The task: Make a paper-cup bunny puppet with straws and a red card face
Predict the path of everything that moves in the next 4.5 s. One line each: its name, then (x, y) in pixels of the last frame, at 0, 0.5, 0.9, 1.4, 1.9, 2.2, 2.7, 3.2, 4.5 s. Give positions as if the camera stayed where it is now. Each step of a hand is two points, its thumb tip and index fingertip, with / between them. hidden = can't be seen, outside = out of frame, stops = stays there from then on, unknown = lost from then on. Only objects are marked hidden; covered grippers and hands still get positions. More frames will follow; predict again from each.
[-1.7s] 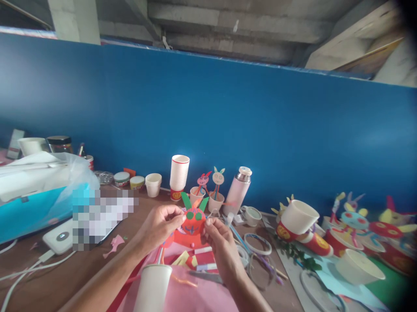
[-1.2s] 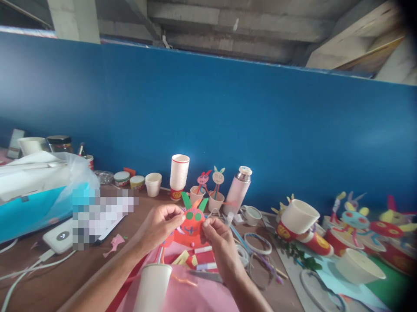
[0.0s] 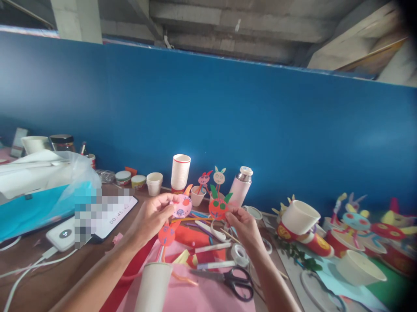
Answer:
red bunny face with green ears: (218, 208) (212, 223) (208, 228) stops
paper-cup puppet with straws and red face: (154, 283) (154, 283) (154, 283) (154, 283) (154, 283) (154, 283) (154, 283) (154, 283) (154, 292)
large pink paper sheet: (194, 293) (194, 293) (194, 293) (194, 293) (194, 293) (194, 293) (194, 293) (194, 301) (193, 307)
small red paper strip: (186, 280) (186, 280) (186, 280) (186, 280) (186, 280) (186, 280) (186, 280) (186, 280) (184, 288)
white marker with purple end: (215, 265) (215, 265) (215, 265) (215, 265) (215, 265) (213, 267) (223, 268) (227, 266) (227, 266)
left hand: (177, 205)/(181, 202) (178, 202)/(177, 189) (177, 200)/(177, 201) (178, 200)/(176, 203) stops
right hand: (227, 213)/(227, 217) (222, 226)/(219, 228) (218, 231)/(214, 230) (216, 230)/(213, 232) (206, 268)/(202, 263) (221, 265)/(216, 263) (227, 267)/(224, 268) (232, 285)/(224, 283) (222, 287)/(218, 292)

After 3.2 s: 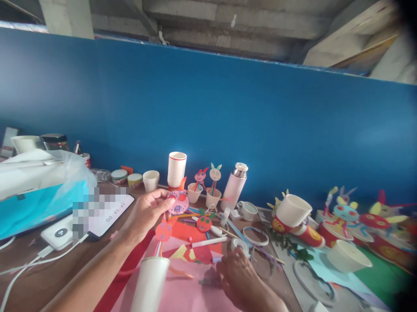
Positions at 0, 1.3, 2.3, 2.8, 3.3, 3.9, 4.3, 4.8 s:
paper-cup puppet with straws and red face: (152, 280) (150, 285) (139, 300) (138, 307) stops
large pink paper sheet: (189, 291) (187, 296) (182, 299) (177, 305) stops
green paper piece: hidden (201, 268) (197, 274) (198, 281) (198, 283) (214, 283) (212, 289) (212, 289)
yellow paper piece: (179, 253) (178, 257) (174, 267) (175, 276) stops
small red paper strip: (181, 273) (180, 280) (174, 304) hidden hidden (187, 286) stops
right hand: (228, 277)/(220, 275) (218, 279)/(214, 284) (212, 276)/(207, 265) (213, 276)/(210, 272) (207, 291)/(207, 272) (223, 277)/(218, 273) (211, 261)/(206, 263) (194, 258)/(190, 257)

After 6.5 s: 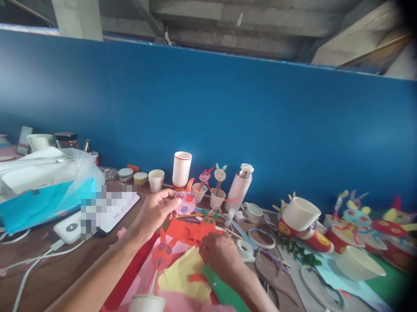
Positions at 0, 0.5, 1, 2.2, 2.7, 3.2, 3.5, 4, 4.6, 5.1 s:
pink bunny face with a red ear: (185, 204) (185, 204) (187, 211) (194, 224) (193, 222) (195, 228) (194, 228) (194, 229) (194, 234) (192, 230)
small red paper strip: (197, 278) (193, 281) hidden (211, 201) hidden hidden (205, 209) (207, 212) (227, 201) (234, 198)
left hand: (182, 200)/(182, 201) (181, 199)/(182, 202) (186, 206)/(189, 203) (197, 214)/(200, 223) (194, 209)/(199, 216) (197, 214)/(199, 223) (197, 214)/(198, 225) (195, 213)/(199, 225) (197, 226)/(201, 219) (195, 218)/(193, 219)
right hand: (208, 246)/(205, 252) (195, 277)/(196, 276) (208, 228)/(201, 232) (201, 221)/(193, 213) (201, 221)/(195, 213) (209, 215)/(201, 212) (206, 215)/(199, 210) (201, 219)/(194, 213) (217, 207)/(209, 208) (226, 201)/(219, 205)

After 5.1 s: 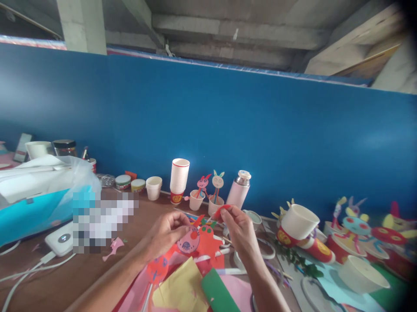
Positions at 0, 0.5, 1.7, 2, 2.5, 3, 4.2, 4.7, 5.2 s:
pink bunny face with a red ear: (188, 240) (188, 236) (190, 235) (189, 231) (189, 232) (187, 230) (200, 247) stops
small red paper strip: (222, 211) (215, 211) hidden hidden hidden (208, 218) hidden (196, 226) (192, 229)
left hand: (192, 227)/(189, 229) (190, 223)/(188, 225) (188, 220)/(185, 223) (189, 220)/(186, 220) (189, 221)/(186, 222) (186, 220)/(185, 222) (183, 212)/(185, 216) (193, 222)/(194, 223) (191, 227)/(188, 228)
right hand: (222, 210)/(216, 214) (212, 214)/(209, 214) (197, 231)/(192, 229) (200, 228)/(196, 229) (195, 232)/(191, 233) (208, 222)/(206, 224) (212, 238)/(208, 242) (198, 232)/(199, 238) (198, 231)/(198, 235)

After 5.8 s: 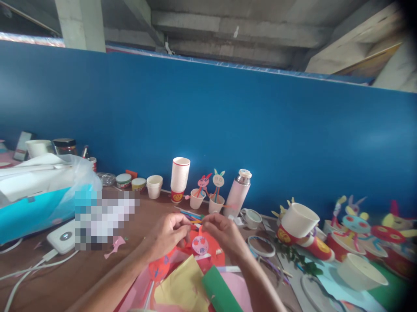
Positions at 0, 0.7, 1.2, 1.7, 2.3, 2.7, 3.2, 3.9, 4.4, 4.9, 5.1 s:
small red paper strip: (194, 225) (190, 221) (190, 222) (191, 223) (195, 234) (194, 230) (195, 226) (195, 219) (197, 223) (195, 220) (194, 219)
white glue stick: hidden hidden (234, 228) (204, 228) (205, 235) (202, 230) (188, 223) (190, 219) (189, 219) stops
left hand: (194, 226)/(194, 231) (191, 221)/(190, 227) (190, 220)/(189, 226) (193, 224)/(196, 226) (197, 233)/(197, 239) (196, 229)/(195, 235) (191, 216)/(194, 217) (195, 218)/(196, 219) (197, 222)/(199, 225) (196, 221)/(198, 222) (195, 219)/(196, 220)
right hand: (208, 223)/(205, 225) (237, 218)/(237, 213) (236, 236)/(234, 233) (215, 229)/(210, 223) (202, 239)/(197, 231) (203, 234)/(198, 228) (209, 222)/(204, 222) (189, 232)/(192, 240) (192, 232)/(188, 250) (197, 226)/(188, 243) (195, 227)/(187, 240)

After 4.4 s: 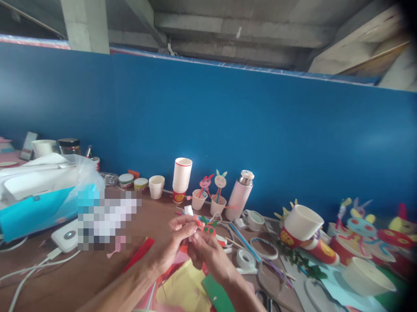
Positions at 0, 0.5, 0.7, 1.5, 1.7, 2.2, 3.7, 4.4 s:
small red paper strip: (199, 224) (197, 220) (196, 220) (196, 218) (195, 217) (195, 216) (185, 207) (188, 213)
white glue stick: (191, 219) (190, 219) (189, 218) (189, 217) (190, 217) (188, 217) (214, 213) (202, 223)
left hand: (200, 223)/(201, 225) (198, 222)/(200, 223) (197, 220)/(198, 221) (196, 220)/(198, 220) (194, 220)/(198, 219) (194, 219)/(197, 218) (187, 208)/(189, 207) (190, 213)/(192, 208)
right hand: (194, 232)/(190, 251) (200, 226)/(190, 244) (197, 227)/(189, 241) (200, 226)/(191, 243) (201, 226)/(192, 243) (198, 228)/(191, 243) (218, 219)/(213, 216) (206, 231)/(202, 222)

